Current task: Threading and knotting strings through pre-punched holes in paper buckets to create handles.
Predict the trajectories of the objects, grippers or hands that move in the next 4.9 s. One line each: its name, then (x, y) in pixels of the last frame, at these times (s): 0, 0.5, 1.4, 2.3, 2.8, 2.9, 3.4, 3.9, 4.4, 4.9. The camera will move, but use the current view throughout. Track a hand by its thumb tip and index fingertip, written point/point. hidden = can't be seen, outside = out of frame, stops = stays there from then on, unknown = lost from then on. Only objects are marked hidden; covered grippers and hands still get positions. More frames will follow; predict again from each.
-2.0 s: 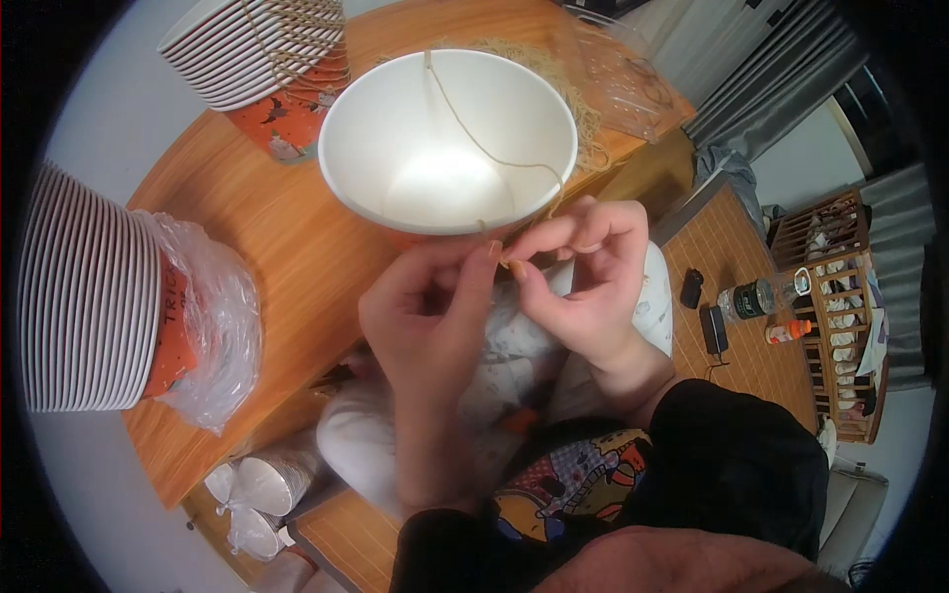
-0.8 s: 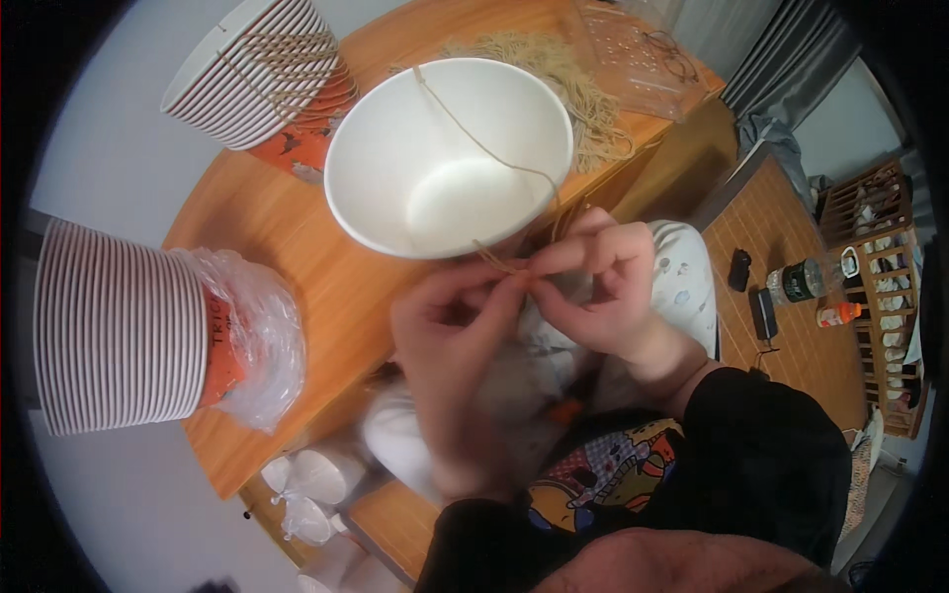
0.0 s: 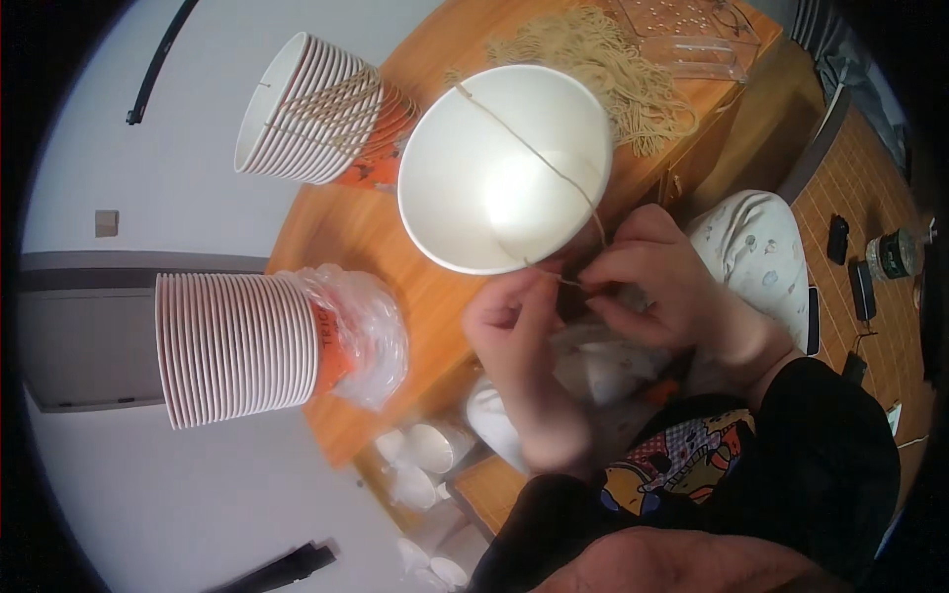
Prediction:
orange paper bucket: (504, 170) (506, 175) (510, 175) (511, 174) (514, 174) (514, 171) (512, 184) (268, 140) (187, 36) (206, 1)
tan twine string: (564, 179) (567, 187) (575, 181) (570, 191) (578, 196) (597, 185) (608, 222) (478, 87) outside outside
left hand: (543, 283)/(542, 270) (545, 284)/(540, 278) (534, 279)/(536, 272) (517, 280)/(518, 295) (506, 287)/(489, 268) (503, 285)/(486, 273) (503, 301)/(496, 290) (193, 311)/(176, 310) (176, 100)/(173, 93) (176, 81)/(176, 68)
right hand: (604, 297)/(589, 277) (594, 304)/(582, 293) (593, 308)/(582, 297) (595, 304)/(580, 296) (603, 289)/(603, 273) (616, 269)/(618, 253) (616, 197)/(620, 169) (617, 192)/(607, 156) (612, 183)/(606, 161) (610, 181)/(606, 163)

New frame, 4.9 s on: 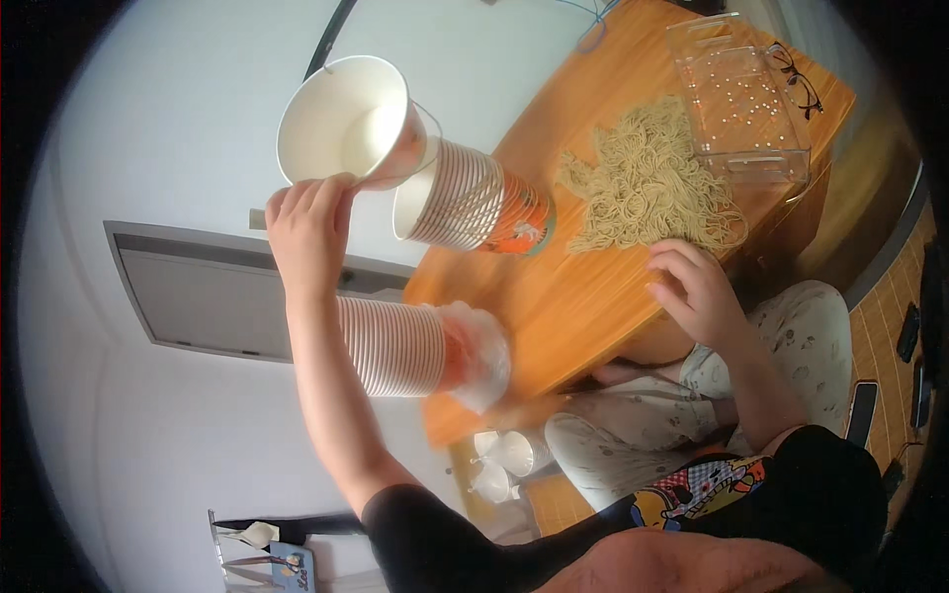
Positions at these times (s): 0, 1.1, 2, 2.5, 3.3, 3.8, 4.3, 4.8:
orange paper bucket: (353, 125) (395, 173) (406, 179) stops
tan twine string: (439, 130) (414, 223) (435, 204) (442, 203) (442, 203) (442, 203) hidden hidden
left hand: (348, 188)/(347, 181) (371, 207)/(368, 204) (397, 217)/(389, 204) (411, 219)/(406, 210) (433, 215)/(412, 211) (439, 212)/(419, 208) (448, 239)/(387, 222) (441, 155)/(399, 163)

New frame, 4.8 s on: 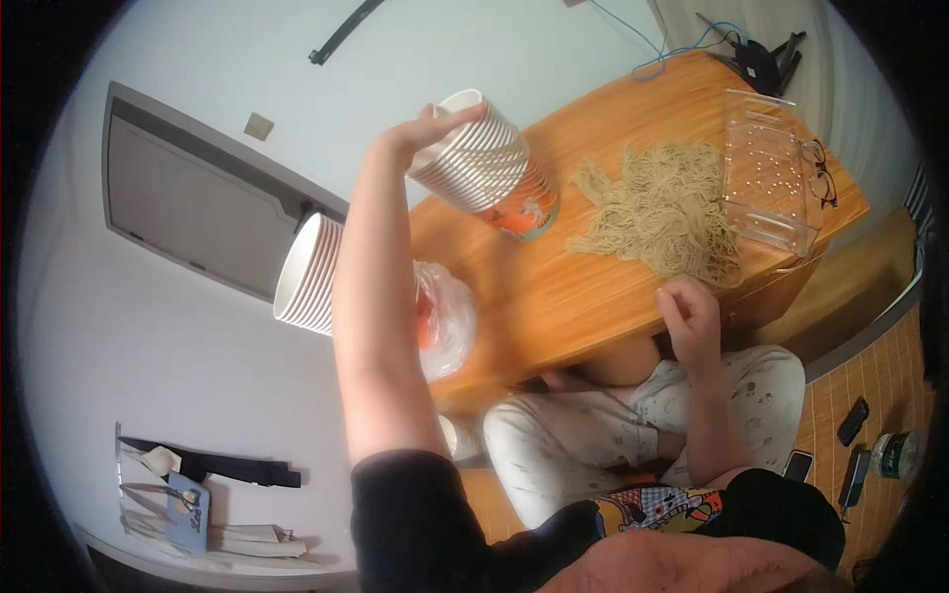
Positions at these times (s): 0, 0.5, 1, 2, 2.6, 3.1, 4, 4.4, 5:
orange paper bucket: (297, 265) (297, 265) (293, 260) (266, 272) (475, 386) (576, 394) (585, 330) (529, 315) (555, 311)
left hand: (476, 114)/(422, 111) (417, 111)/(381, 112) (277, 273)/(280, 267) (244, 268)/(242, 263) (346, 420)/(340, 406) (444, 417)/(404, 333) (515, 397)/(537, 313) (558, 382)/(470, 305) (596, 374)/(498, 303)
right hand: (659, 295)/(664, 300) (762, 513)/(739, 516) unknown

